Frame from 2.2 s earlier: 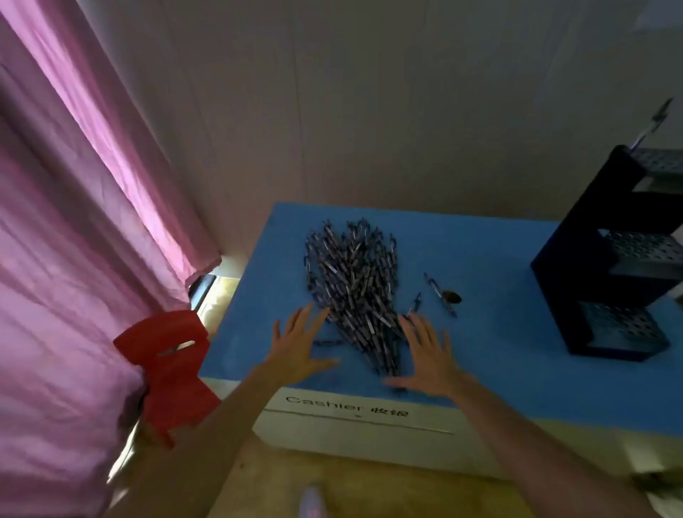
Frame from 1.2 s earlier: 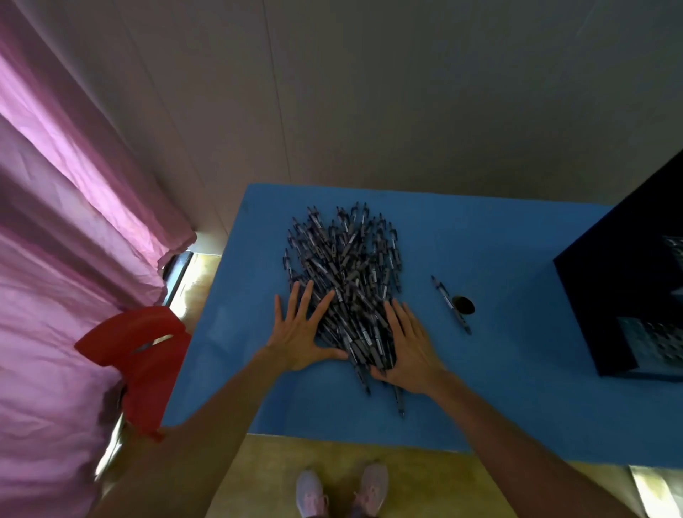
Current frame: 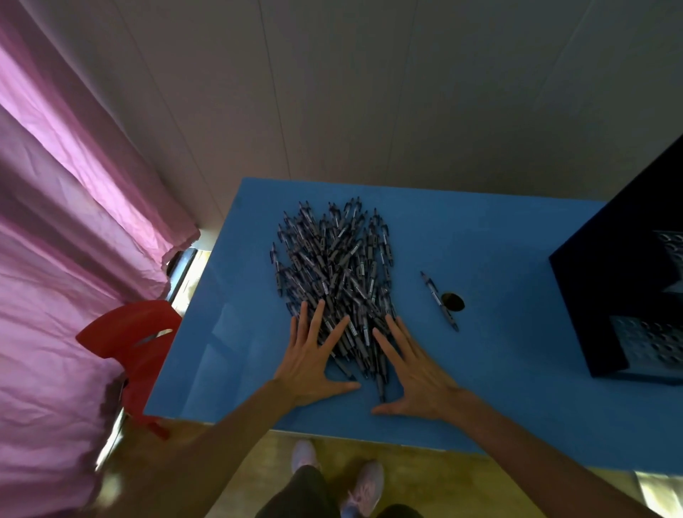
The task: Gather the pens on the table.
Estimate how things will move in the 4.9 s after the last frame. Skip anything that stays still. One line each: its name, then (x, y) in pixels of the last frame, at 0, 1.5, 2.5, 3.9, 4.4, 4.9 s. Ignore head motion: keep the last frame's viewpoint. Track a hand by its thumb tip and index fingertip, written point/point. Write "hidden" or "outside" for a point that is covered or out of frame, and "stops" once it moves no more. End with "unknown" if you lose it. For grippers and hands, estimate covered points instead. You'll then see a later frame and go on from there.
single black pen: (439, 300) (429, 287) hidden hidden hidden hidden
left hand: (360, 382)/(345, 315) (299, 284)/(268, 264) (314, 269)/(285, 249) (336, 236)/(329, 216) (312, 277)/(283, 250) (328, 286)/(298, 248)
right hand: (369, 409)/(377, 326) (426, 305)/(436, 283) (385, 268)/(396, 251) (347, 225)/(346, 215) (387, 258)/(402, 243) (370, 263)/(388, 246)

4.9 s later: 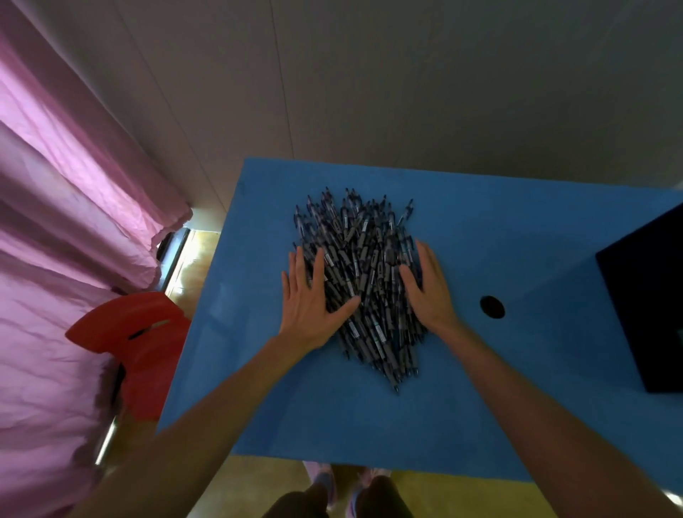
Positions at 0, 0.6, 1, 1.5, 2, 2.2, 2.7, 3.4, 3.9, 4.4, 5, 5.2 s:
pile of black pens: (361, 278) (362, 269) (358, 263) (359, 266) (355, 275) stops
handful of black pens: hidden hidden hidden hidden hidden hidden (286, 271) (280, 271) (291, 278) (300, 257) (295, 256) (287, 254)
left hand: (358, 296)/(320, 249) (408, 392)/(388, 312) (394, 371)/(388, 292) (388, 353)/(380, 282) (327, 279)/(294, 253) (311, 275)/(278, 261) (289, 267)/(273, 280) (285, 282)/(277, 288) (296, 282)/(289, 300) (313, 262)/(298, 280) (300, 264)/(294, 284) (293, 260)/(290, 281)
right hand: (403, 266)/(420, 243) (388, 373)/(403, 304) (380, 346)/(398, 288) (385, 321)/(404, 273) (371, 274)/(389, 241) (385, 275)/(402, 243) (386, 277)/(396, 250) (394, 286)/(401, 256) (398, 291)/(401, 262) (399, 288)/(400, 259) (404, 284)/(405, 255) (403, 285)/(404, 256)

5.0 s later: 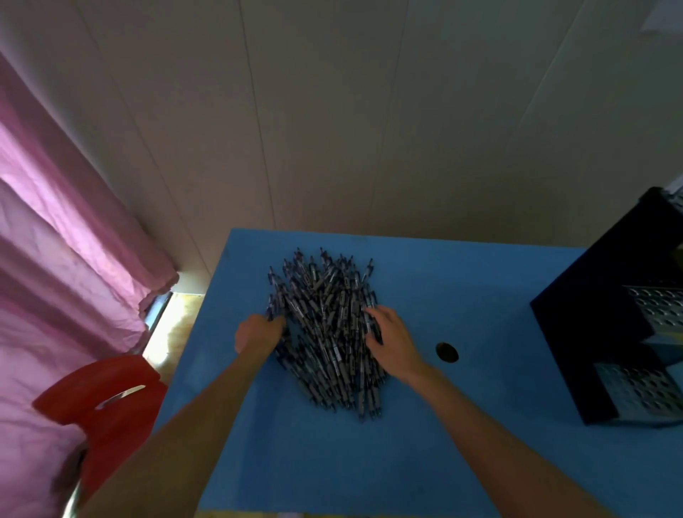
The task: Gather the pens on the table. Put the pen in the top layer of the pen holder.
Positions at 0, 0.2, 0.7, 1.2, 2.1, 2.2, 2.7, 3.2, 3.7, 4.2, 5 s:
handful of black pens: (272, 311) (266, 309) (271, 324) (258, 305) (255, 290) (256, 285) (246, 301) (234, 304) (260, 291) (406, 287) outside
left hand: (277, 318)/(271, 336) (271, 315)/(267, 334) (288, 330)/(272, 345) (270, 310)/(263, 320) (265, 303)/(255, 313) (264, 291)/(258, 304) (253, 293)/(253, 307) (245, 295)/(246, 307) (269, 297)/(252, 313) (404, 309)/(390, 316) outside
right hand: (368, 333)/(368, 308) (367, 334)/(368, 308) (359, 335)/(358, 310) (364, 339)/(365, 313) (338, 314)/(338, 291) (332, 308)/(334, 284) (323, 310)/(324, 287) (324, 314)/(323, 290) (336, 308)/(335, 290) (452, 319)/(449, 312) outside

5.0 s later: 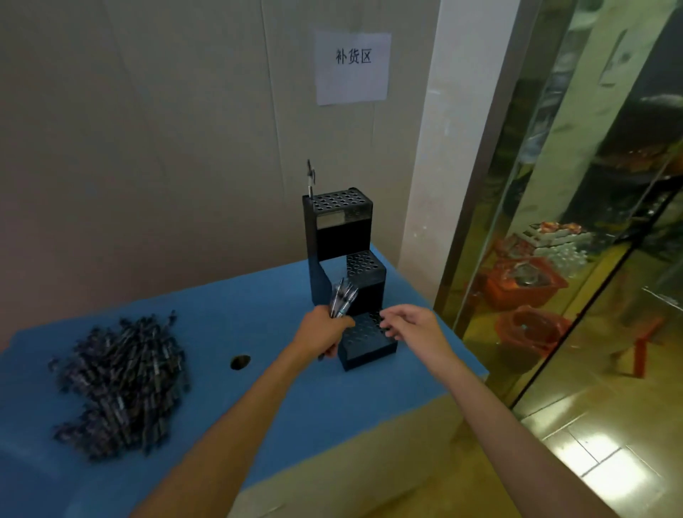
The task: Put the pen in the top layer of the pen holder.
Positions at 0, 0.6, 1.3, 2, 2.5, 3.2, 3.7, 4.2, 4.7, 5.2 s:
handful of black pens: (341, 301) (340, 245) (309, 187) (285, 184) (285, 190) (292, 188) (302, 183) (292, 183) (288, 182) (298, 181)
single black pen: hidden hidden (324, 178) (332, 158) (322, 170) stops
single black pen: hidden hidden hidden hidden hidden hidden (324, 162) (342, 152) (331, 167) (337, 167)
left hand: (351, 322)/(338, 328) (346, 260)/(340, 271) (329, 198)/(322, 211) (301, 199)/(292, 202) (301, 206)/(293, 207) (306, 205)/(300, 206) (315, 199)/(312, 202) (305, 199)/(298, 203) (302, 199)/(294, 202) (310, 196)/(304, 201)
right hand: (387, 315)/(379, 316) (341, 247)/(350, 258) (320, 175)/(319, 187) (329, 148)/(330, 151) (319, 168)/(318, 171) (327, 172)/(325, 164) (315, 170)/(314, 174) (336, 150)/(337, 149) (324, 174)/(325, 174) (333, 166)/(341, 165)

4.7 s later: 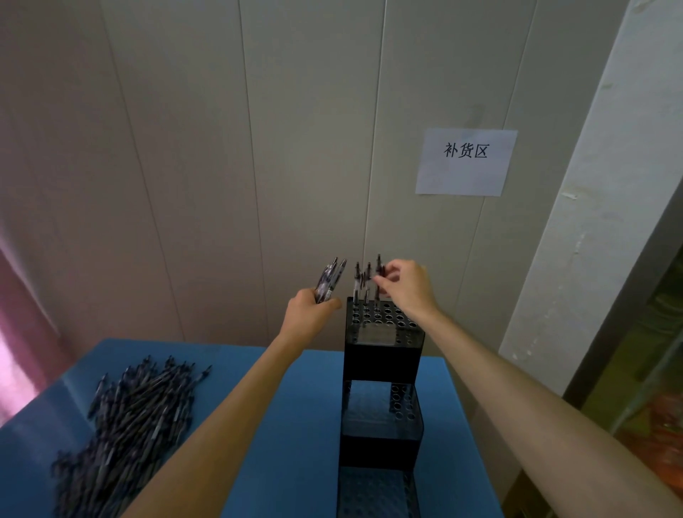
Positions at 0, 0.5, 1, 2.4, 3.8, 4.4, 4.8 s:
handful of black pens: (328, 282) (338, 284) (351, 289) (344, 284) (360, 283) (351, 288) (350, 289)
single black pen: hidden hidden (370, 291) (392, 270) hidden (389, 283) (389, 283)
single black pen: hidden hidden hidden hidden (370, 278) (416, 261) (405, 274)
left hand: (338, 304)/(327, 306) (347, 304)/(338, 308) (364, 309)/(355, 312) (348, 302)/(341, 307) (362, 293)/(354, 305) (341, 302)/(334, 311) (337, 303)/(331, 312)
right hand: (375, 279)/(378, 278) (386, 274)/(397, 275) (366, 294)/(366, 290) (388, 284)/(389, 280) (370, 284)/(371, 291) (420, 251)/(420, 252) (405, 271)/(404, 269)

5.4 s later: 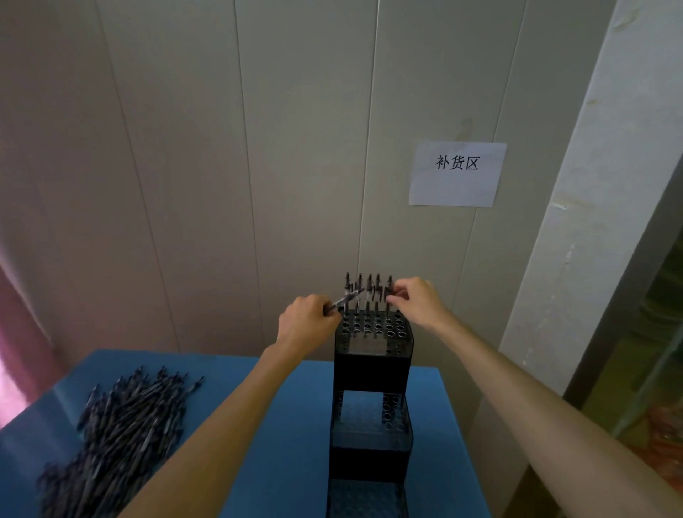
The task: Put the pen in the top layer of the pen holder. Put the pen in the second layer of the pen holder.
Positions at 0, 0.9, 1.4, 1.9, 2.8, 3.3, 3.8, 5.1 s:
single black pen: hidden (372, 286) (411, 281) (404, 282) (400, 293) (400, 293) (400, 293) hidden
left hand: (331, 312)/(325, 322) (354, 308)/(346, 315) (337, 310)/(335, 304) (336, 315)/(334, 311) (320, 331)/(316, 321) (208, 368)/(207, 349) (5, 439)/(19, 416) (61, 479)/(36, 494)
right hand: (387, 299)/(387, 300) (382, 282)/(379, 281) (413, 271)/(412, 266) (408, 273)/(405, 268) (393, 310)/(390, 309) (281, 353)/(278, 346) (140, 425)/(144, 416) (92, 466)/(91, 465)

